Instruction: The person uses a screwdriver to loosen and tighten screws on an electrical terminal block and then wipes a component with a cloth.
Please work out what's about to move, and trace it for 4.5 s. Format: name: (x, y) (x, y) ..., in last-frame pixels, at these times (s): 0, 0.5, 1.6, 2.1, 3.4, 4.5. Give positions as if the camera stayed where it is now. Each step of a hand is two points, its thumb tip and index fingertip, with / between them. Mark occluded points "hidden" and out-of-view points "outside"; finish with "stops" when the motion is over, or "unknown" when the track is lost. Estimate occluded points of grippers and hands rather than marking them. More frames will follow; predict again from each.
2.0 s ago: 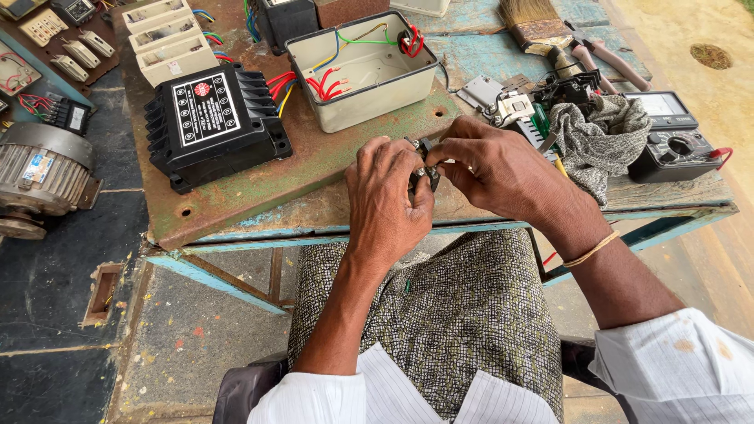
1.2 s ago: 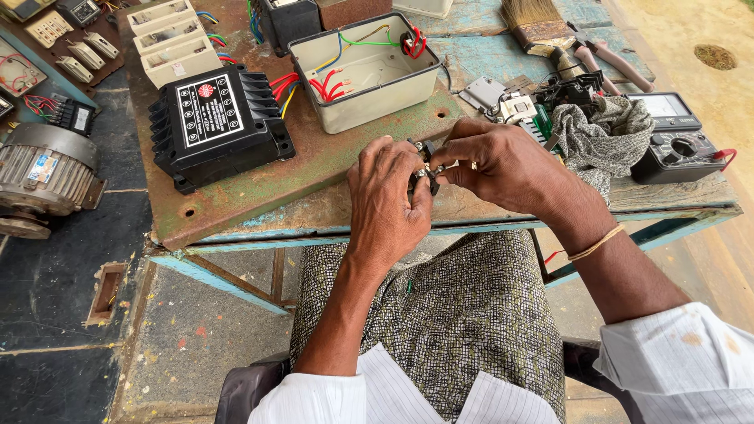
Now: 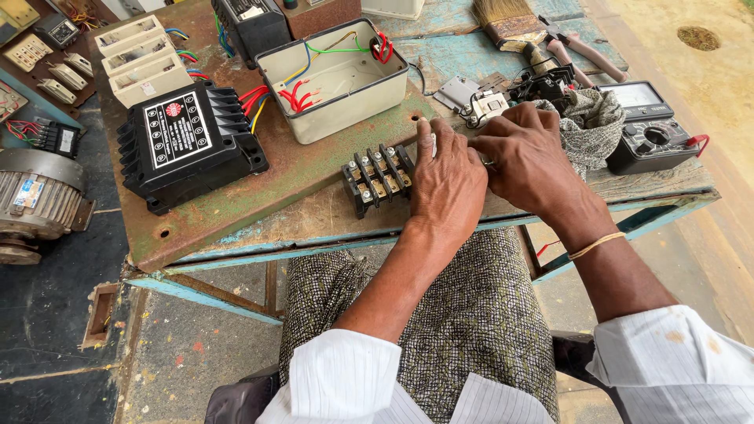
black terminal block: (378, 177) (371, 174) (362, 178) (366, 187) (368, 188) (372, 185)
green-handled screwdriver: hidden (520, 154) (393, 110) (345, 103) (351, 113) (345, 112)
left hand: (469, 167)/(458, 143) (380, 199)/(346, 136) (356, 219)/(358, 184) (350, 217)/(354, 183) (366, 169)/(359, 162) (373, 174)/(366, 167)
right hand: (481, 170)/(467, 145) (526, 174)/(543, 179) (370, 155)/(367, 152) (334, 149)/(353, 149) (339, 159)/(338, 131) (341, 144)/(334, 122)

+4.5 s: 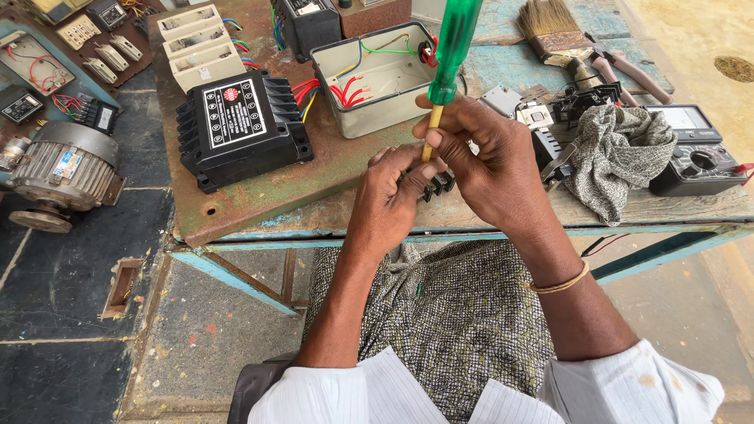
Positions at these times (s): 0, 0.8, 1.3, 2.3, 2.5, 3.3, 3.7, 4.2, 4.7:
black terminal block: (431, 180) (425, 176) (429, 171) (434, 170) (439, 167) (409, 170) (436, 167) (440, 172) (441, 174)
green-handled screwdriver: (439, 104) (450, 103) (457, 96) (486, 100) (549, 78) (591, 147) (585, 155) stops
left hand: (442, 168)/(435, 160) (439, 197)/(421, 173) (424, 204)/(418, 176) (431, 200)/(425, 181) (433, 196)/(429, 179) (475, 157)/(487, 143) (410, 200)/(436, 131) (461, 206)/(412, 127) (468, 208)/(404, 144)
right hand: (425, 134)/(419, 114) (426, 138)/(429, 117) (436, 132)/(434, 100) (458, 134)/(452, 108) (514, 109)/(510, 87) (602, 168)/(600, 156) (566, 156)/(566, 146) (464, 184)/(472, 160) (476, 151)/(467, 142)

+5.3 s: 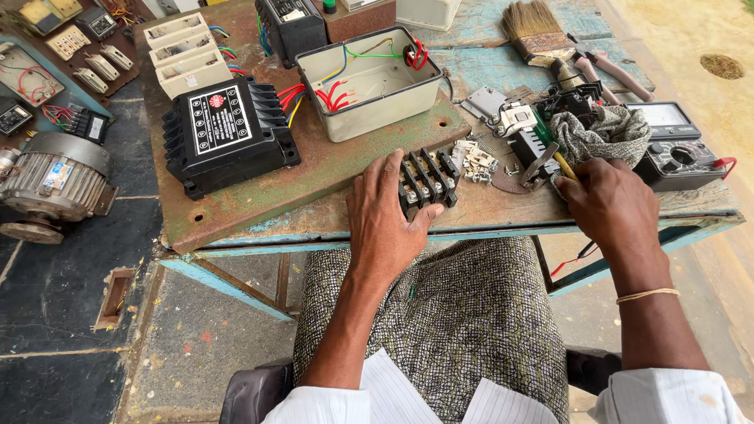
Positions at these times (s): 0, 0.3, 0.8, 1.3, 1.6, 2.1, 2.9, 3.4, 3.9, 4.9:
black terminal block: (425, 180) (428, 181) (448, 188) stops
green-handled screwdriver: (558, 158) (587, 142) (527, 83) (493, 89) (485, 92) (474, 91) (491, 100) (484, 97) (480, 96) (489, 95)
left hand: (441, 211)/(394, 152) (440, 218)/(411, 148) (458, 166)/(461, 149) (459, 164)/(458, 155) (462, 169)/(457, 165) (468, 166)/(458, 162) (478, 164)/(465, 158) (474, 155)/(473, 146) (473, 154)/(467, 146) (474, 162)/(463, 150)
right hand: (570, 179)/(578, 178) (592, 163)/(599, 165) (495, 140)/(495, 136) (455, 131)/(458, 124) (452, 133)/(454, 132) (460, 127)/(460, 98) (464, 126)/(468, 98) (465, 122)/(461, 102) (466, 120)/(466, 93) (460, 126)/(466, 103)

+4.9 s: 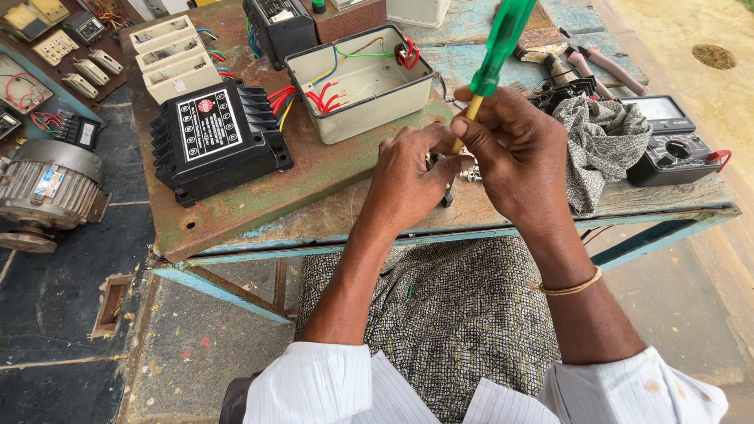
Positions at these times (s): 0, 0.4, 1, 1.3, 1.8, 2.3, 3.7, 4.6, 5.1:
black terminal block: (443, 190) (441, 184) (430, 183) (425, 182) (417, 181) (429, 177) (429, 182) (434, 186) (436, 187)
green-handled screwdriver: (479, 94) (472, 97) (495, 98) (520, 98) (588, 103) (547, 99) (451, 107) (455, 105) (457, 101)
left hand: (467, 161)/(456, 149) (469, 165)/(460, 155) (447, 194)/(440, 170) (445, 189)/(441, 171) (495, 180)/(487, 167) (419, 164)/(428, 145) (436, 177)/(432, 168) (455, 166)/(438, 158) (453, 158)/(454, 150)
right hand: (451, 125)/(456, 101) (450, 124)/(455, 118) (465, 123)/(467, 110) (490, 119)/(492, 108) (551, 120)/(552, 117) (516, 114)/(514, 107) (428, 139)/(435, 125) (430, 132)/(435, 113) (443, 127)/(436, 103)

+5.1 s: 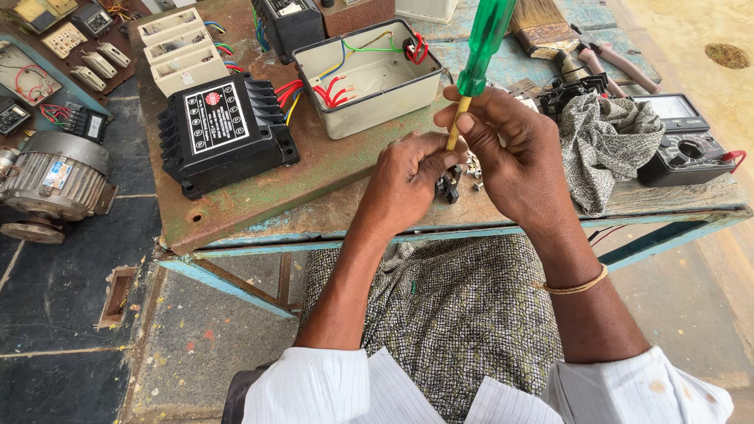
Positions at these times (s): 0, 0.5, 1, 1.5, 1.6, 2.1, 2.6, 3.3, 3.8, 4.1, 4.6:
black terminal block: (444, 183) (443, 182) (440, 183) (447, 173) (447, 172) (448, 168) (409, 176) (419, 176) (430, 179) stops
green-handled screwdriver: (468, 94) (463, 100) (450, 101) (486, 101) (496, 100) (545, 97) (597, 119) (566, 110) (466, 98) (455, 94) (427, 99)
left hand: (462, 153)/(463, 145) (460, 156)/(449, 153) (467, 167)/(438, 160) (441, 198)/(436, 170) (441, 200)/(436, 173) (444, 178)/(439, 158) (490, 173)/(485, 154) (401, 174)/(407, 152) (427, 171)/(428, 158) stops
right hand: (453, 121)/(447, 97) (441, 123)/(439, 103) (436, 128)/(442, 111) (460, 128)/(462, 119) (467, 127)/(471, 117) (512, 122)/(514, 117) (564, 137)/(567, 133) (533, 123)/(530, 122) (442, 122)/(445, 118) (432, 123)/(435, 114) (415, 131)/(417, 108)

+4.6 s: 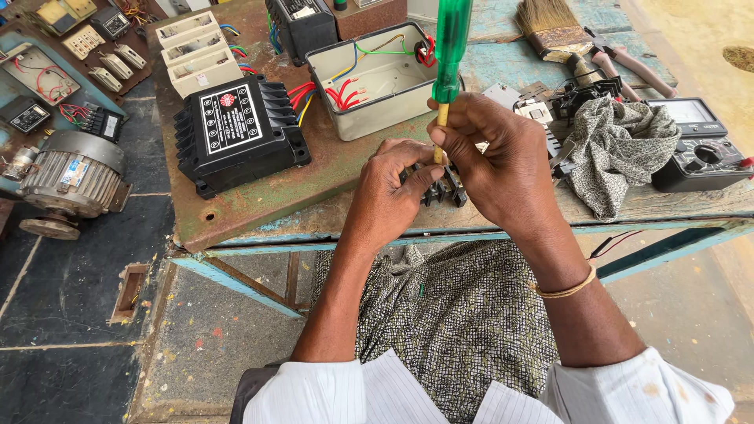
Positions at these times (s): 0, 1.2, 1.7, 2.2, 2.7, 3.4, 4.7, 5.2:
black terminal block: (443, 185) (443, 186) (441, 186) (445, 185) (443, 185) (445, 186) (449, 179) (426, 181)
green-handled screwdriver: (444, 101) (450, 110) (446, 108) (451, 103) (448, 107) (451, 103) (551, 88) (638, 114)
left hand: (444, 173)/(440, 159) (441, 164)/(439, 157) (449, 169)/(433, 164) (447, 159)/(445, 145) (453, 159)/(448, 156) (452, 161)/(450, 154) (441, 189)/(441, 169) (506, 169)/(506, 152)
right hand: (432, 133)/(435, 110) (425, 138)/(432, 120) (426, 137)/(429, 113) (438, 126)/(436, 104) (441, 128)/(433, 109) (437, 129)/(434, 108) (510, 115)/(512, 107) (598, 124)/(596, 125)

